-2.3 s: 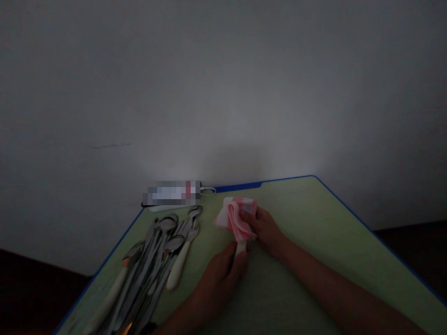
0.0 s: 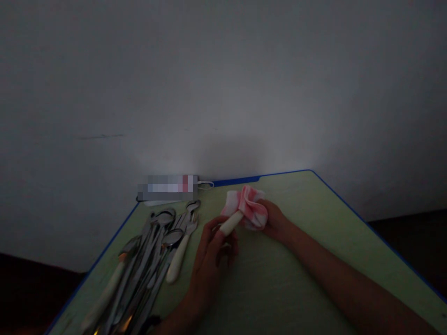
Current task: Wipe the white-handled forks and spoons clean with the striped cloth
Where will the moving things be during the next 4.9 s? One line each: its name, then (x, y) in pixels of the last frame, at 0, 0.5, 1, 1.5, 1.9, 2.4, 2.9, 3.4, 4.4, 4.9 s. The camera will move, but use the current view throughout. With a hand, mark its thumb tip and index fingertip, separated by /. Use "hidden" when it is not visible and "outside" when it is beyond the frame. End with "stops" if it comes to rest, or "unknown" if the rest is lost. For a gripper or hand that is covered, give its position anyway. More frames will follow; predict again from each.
white-handled fork: (237, 218) (250, 217) (242, 214) (242, 217) (237, 215) (243, 215) (247, 233) (243, 235) stops
pink and white striped cloth: (245, 207) (247, 203) (240, 213) (240, 211) (238, 216) (239, 216) (242, 208) (239, 211) (241, 208) (239, 212)
left hand: (222, 230)/(228, 221) (247, 242)/(249, 238) (245, 239)/(249, 253) (244, 238)/(249, 252) (243, 239)/(248, 251) (242, 237)/(248, 256) (251, 255)/(252, 267) (251, 250)/(251, 251) (251, 250)/(251, 254) (250, 249)/(252, 255)
right hand: (250, 203)/(249, 209) (250, 200)/(246, 202) (244, 216)/(238, 212) (244, 210)/(238, 212) (243, 217)/(235, 214) (245, 217)/(240, 218) (245, 215)/(244, 206) (242, 207)/(241, 211) (246, 202)/(242, 206) (243, 215)/(238, 211)

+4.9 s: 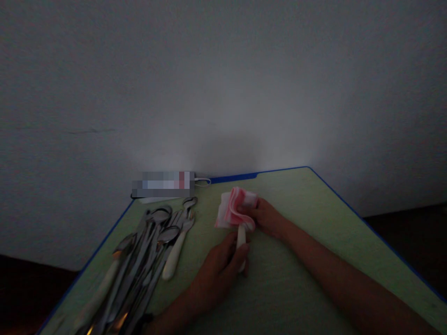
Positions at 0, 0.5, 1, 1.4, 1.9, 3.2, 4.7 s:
white-handled fork: (242, 232) (245, 227) (243, 223) (242, 226) (247, 218) (226, 224) (239, 229)
pink and white striped cloth: (236, 208) (241, 202) (241, 204) (239, 209) (247, 199) (236, 235) (258, 233)
left hand: (248, 245)/(250, 251) (249, 251)/(252, 259) (245, 241)/(243, 268) (246, 241)/(243, 270) (246, 243)/(247, 265) (218, 218)/(226, 216) (234, 230)/(238, 227)
right hand: (240, 211)/(236, 208) (246, 197)/(242, 199) (243, 205)/(239, 209) (243, 207)/(239, 209) (249, 197)/(245, 198) (232, 236)/(233, 238) (253, 228)/(255, 233)

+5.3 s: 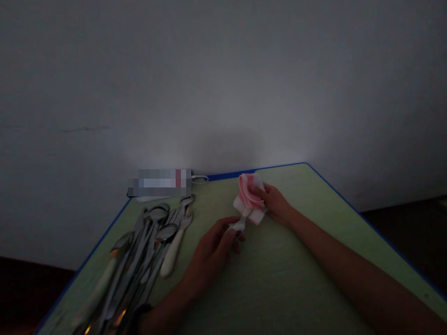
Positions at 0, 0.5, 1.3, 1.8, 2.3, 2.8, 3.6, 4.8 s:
white-handled fork: (247, 213) (247, 210) (237, 218) (245, 218) (242, 217) (242, 213) stops
pink and white striped cloth: (251, 197) (251, 191) (233, 204) (246, 195) (239, 197) (240, 197) stops
left hand: (235, 229)/(240, 221) (239, 231)/(241, 226) (241, 231)/(244, 249) (243, 237)/(248, 242) (241, 235)/(247, 229) (239, 233)/(243, 226) (239, 233)/(243, 234) (240, 233)/(244, 227)
right hand: (252, 189)/(249, 192) (262, 177)/(251, 186) (238, 203)/(234, 204) (249, 187)/(243, 189) (240, 200)/(236, 198) (247, 189)/(239, 195) (246, 189)/(238, 192) (257, 179)/(242, 187)

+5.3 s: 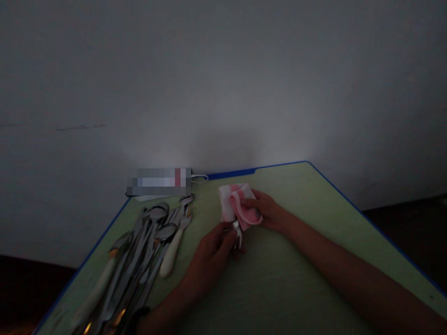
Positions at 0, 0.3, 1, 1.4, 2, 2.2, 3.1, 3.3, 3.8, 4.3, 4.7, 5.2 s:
white-handled fork: (237, 220) (237, 217) (238, 216) (237, 209) (236, 215) (236, 218) (236, 218) (240, 217) stops
left hand: (238, 231)/(242, 233) (240, 234)/(244, 233) (241, 234)/(245, 247) (238, 230)/(242, 246) (238, 232)/(240, 245) (240, 232)/(241, 245) (240, 234)/(241, 247) (242, 235)/(242, 248) (242, 239)/(241, 250) stops
right hand: (241, 204)/(238, 196) (249, 185)/(241, 194) (243, 197)/(239, 197) (238, 211)/(233, 203) (244, 196)/(240, 199) (242, 201)/(237, 200) (241, 201)/(236, 201) (245, 189)/(238, 198) (241, 198)/(237, 201) (244, 190)/(238, 201) (241, 198)/(236, 202) (244, 189)/(236, 200)

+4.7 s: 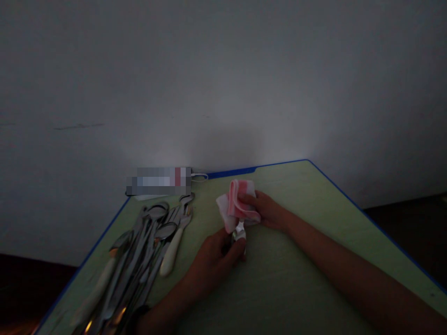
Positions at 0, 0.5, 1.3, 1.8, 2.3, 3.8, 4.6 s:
white-handled fork: (241, 221) (242, 218) (245, 216) (242, 215) (241, 219) (216, 227) (224, 224)
pink and white striped cloth: (238, 205) (239, 202) (243, 201) (247, 198) (242, 200) (239, 203) (242, 198)
left hand: (245, 240)/(242, 249) (245, 240)/(242, 251) (245, 241)/(243, 250) (236, 231)/(238, 247) (238, 233)/(238, 250) (231, 225)/(227, 216) (221, 217)/(234, 227)
right hand: (241, 197)/(236, 201) (244, 188)/(236, 199) (252, 180)/(238, 193) (255, 180)/(238, 194) (248, 187)/(239, 200) (242, 195)/(240, 204) (249, 189)/(241, 189)

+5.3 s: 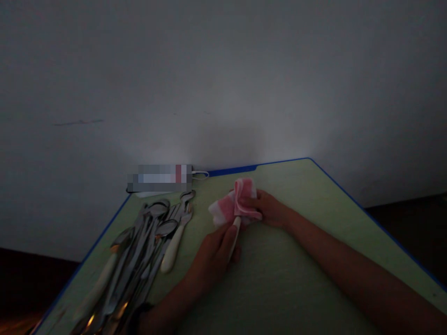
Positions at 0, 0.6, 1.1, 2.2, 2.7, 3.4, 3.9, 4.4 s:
white-handled fork: (237, 225) (234, 220) (226, 209) (233, 210) (231, 225) (236, 227) (233, 215) (233, 213)
pink and white striped cloth: (236, 204) (237, 201) (239, 196) (238, 197) (230, 210) (229, 209) (238, 203) (244, 196)
left hand: (238, 227)/(244, 244) (235, 228)/(241, 234) (224, 222)/(225, 209) (233, 228)/(237, 219) (241, 238)/(248, 244) (243, 241)/(250, 247) (235, 233)/(241, 236) (234, 232)/(241, 236)
right hand: (242, 200)/(235, 199) (244, 192)/(240, 199) (257, 182)/(243, 181) (245, 189)/(235, 189) (236, 205)/(232, 203) (237, 200)/(234, 202) (246, 186)/(238, 191) (259, 177)/(246, 183)

